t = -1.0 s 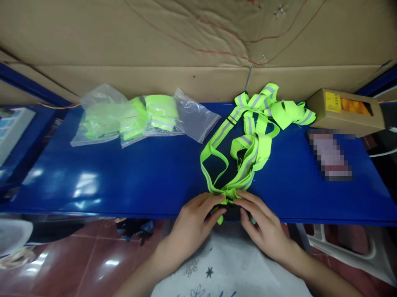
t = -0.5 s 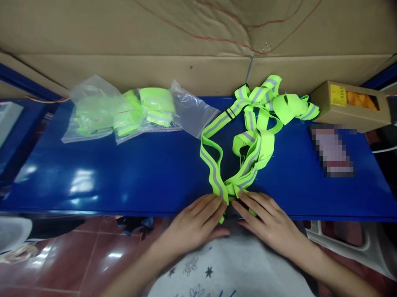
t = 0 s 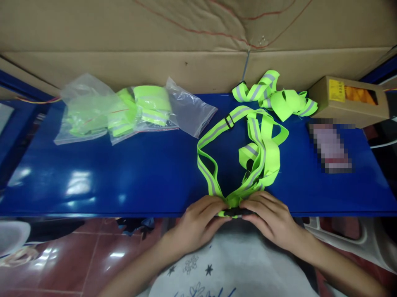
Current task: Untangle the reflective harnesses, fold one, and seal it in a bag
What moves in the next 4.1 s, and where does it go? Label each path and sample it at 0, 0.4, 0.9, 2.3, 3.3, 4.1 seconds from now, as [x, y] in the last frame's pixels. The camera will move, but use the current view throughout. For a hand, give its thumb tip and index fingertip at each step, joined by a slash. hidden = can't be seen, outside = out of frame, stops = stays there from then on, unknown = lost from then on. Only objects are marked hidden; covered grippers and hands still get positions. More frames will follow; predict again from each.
neon yellow reflective harness: [243, 165] [246, 165] [247, 164] [241, 183] [236, 162] [235, 158]
left hand: [226, 219]/[228, 210] [230, 230]/[231, 201] [230, 224]/[236, 194] [257, 180]/[263, 171] [245, 133]/[240, 131] [247, 132]/[244, 131]
right hand: [245, 218]/[240, 209] [247, 218]/[243, 209] [248, 204]/[241, 200] [254, 243]/[242, 212] [253, 193]/[247, 178] [247, 172]/[240, 165]

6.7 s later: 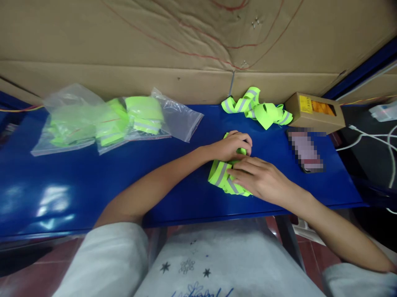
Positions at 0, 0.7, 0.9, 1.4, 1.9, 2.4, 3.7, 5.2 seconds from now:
neon yellow reflective harness: [228, 172] [230, 164] [228, 164] [232, 178] [230, 173] [233, 170] [231, 172] [229, 182]
left hand: [250, 158]/[246, 158] [249, 148]/[243, 149] [248, 147]/[243, 149] [249, 164]/[246, 163] [229, 166]/[233, 156] [225, 175]/[221, 159] [218, 170]/[216, 152] [225, 187]/[230, 177]
right hand: [233, 186]/[228, 174] [234, 179]/[231, 163] [231, 175]/[224, 163] [233, 187]/[227, 178] [228, 182]/[227, 175] [229, 169]/[225, 167] [225, 167]/[221, 159] [226, 187]/[223, 169]

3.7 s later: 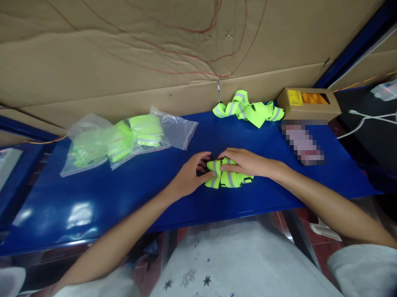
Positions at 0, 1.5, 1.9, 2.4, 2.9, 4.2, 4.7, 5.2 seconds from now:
neon yellow reflective harness: [227, 173] [224, 183] [229, 176] [238, 149] [237, 162] [239, 142] [226, 148] [220, 144]
clear plastic zip bag: [176, 130] [176, 130] [176, 130] [174, 126] [207, 136] [197, 119] [200, 135] [201, 138]
left hand: [214, 173]/[211, 155] [221, 188]/[226, 177] [233, 192]/[230, 152] [187, 139]/[184, 138] [214, 155]/[215, 156] [224, 156]/[215, 135] [229, 152]/[216, 138] [233, 153]/[227, 141]
right hand: [220, 169]/[217, 161] [221, 188]/[216, 171] [222, 181]/[224, 170] [235, 143]/[245, 144] [228, 158]/[235, 156] [239, 135]/[241, 137] [222, 146]/[239, 134] [218, 141]/[233, 133]

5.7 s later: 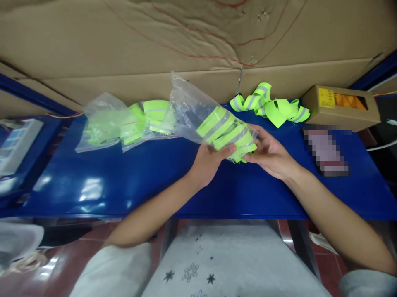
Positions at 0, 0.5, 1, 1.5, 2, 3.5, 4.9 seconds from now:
neon yellow reflective harness: [227, 134] [224, 138] [221, 137] [226, 137] [224, 123] [226, 145] [225, 144]
clear plastic zip bag: [210, 120] [219, 136] [222, 140] [225, 141] [221, 125] [223, 148] [219, 148]
left hand: [239, 145]/[234, 125] [244, 156]/[242, 140] [248, 162]/[247, 151] [250, 167]/[252, 159] [241, 159]/[238, 151] [214, 176]/[211, 181] [217, 173]/[213, 179]
right hand: [243, 161]/[241, 127] [238, 147]/[243, 139] [239, 150]/[250, 147] [233, 165]/[239, 128] [245, 157]/[248, 158] [251, 170]/[257, 174] [237, 176]/[247, 178]

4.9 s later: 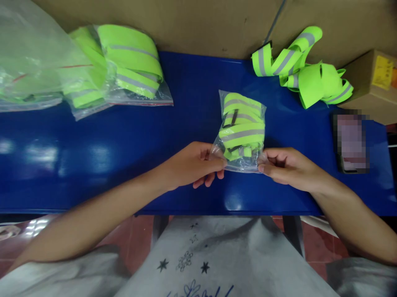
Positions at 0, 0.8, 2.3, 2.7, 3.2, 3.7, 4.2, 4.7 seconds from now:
neon yellow reflective harness: [242, 125] [244, 125] [245, 127] [245, 127] [244, 128] [242, 127] [238, 113] [238, 112]
clear plastic zip bag: [241, 132] [242, 133] [243, 133] [243, 134] [243, 134] [239, 133] [237, 121] [238, 120]
left hand: [227, 165]/[222, 173] [238, 164]/[232, 172] [242, 167]/[234, 175] [243, 165]/[235, 174] [245, 167]/[238, 175] [239, 164]/[234, 169] [222, 148]/[218, 156] [210, 147]/[208, 150]
right hand: [253, 171]/[263, 173] [248, 171]/[256, 173] [244, 170]/[250, 174] [246, 167]/[250, 172] [243, 166]/[247, 170] [244, 170]/[239, 172] [261, 147]/[261, 155] [264, 143]/[267, 153]

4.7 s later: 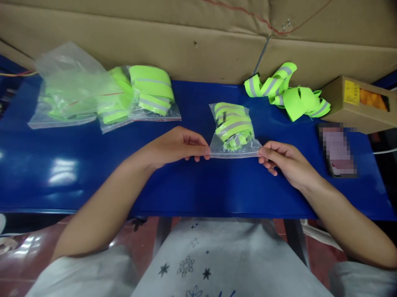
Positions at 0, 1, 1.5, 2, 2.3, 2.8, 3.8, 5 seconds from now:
neon yellow reflective harness: [233, 125] [235, 124] [236, 127] [237, 128] [233, 137] [222, 131] [162, 78] [162, 78]
clear plastic zip bag: [233, 131] [234, 129] [235, 132] [236, 133] [232, 144] [224, 138] [177, 95] [177, 95]
left hand: [211, 153]/[209, 156] [212, 153]/[206, 153] [212, 156]/[207, 157] [218, 158]/[213, 160] [221, 178]/[214, 181] [220, 143]/[210, 153] [172, 102]/[168, 115] [206, 95]/[191, 70]
right hand: [257, 150]/[261, 159] [258, 153]/[258, 156] [255, 158]/[259, 161] [250, 159]/[254, 164] [255, 151]/[248, 154] [260, 156]/[259, 128] [255, 162]/[249, 141] [251, 162]/[246, 144]

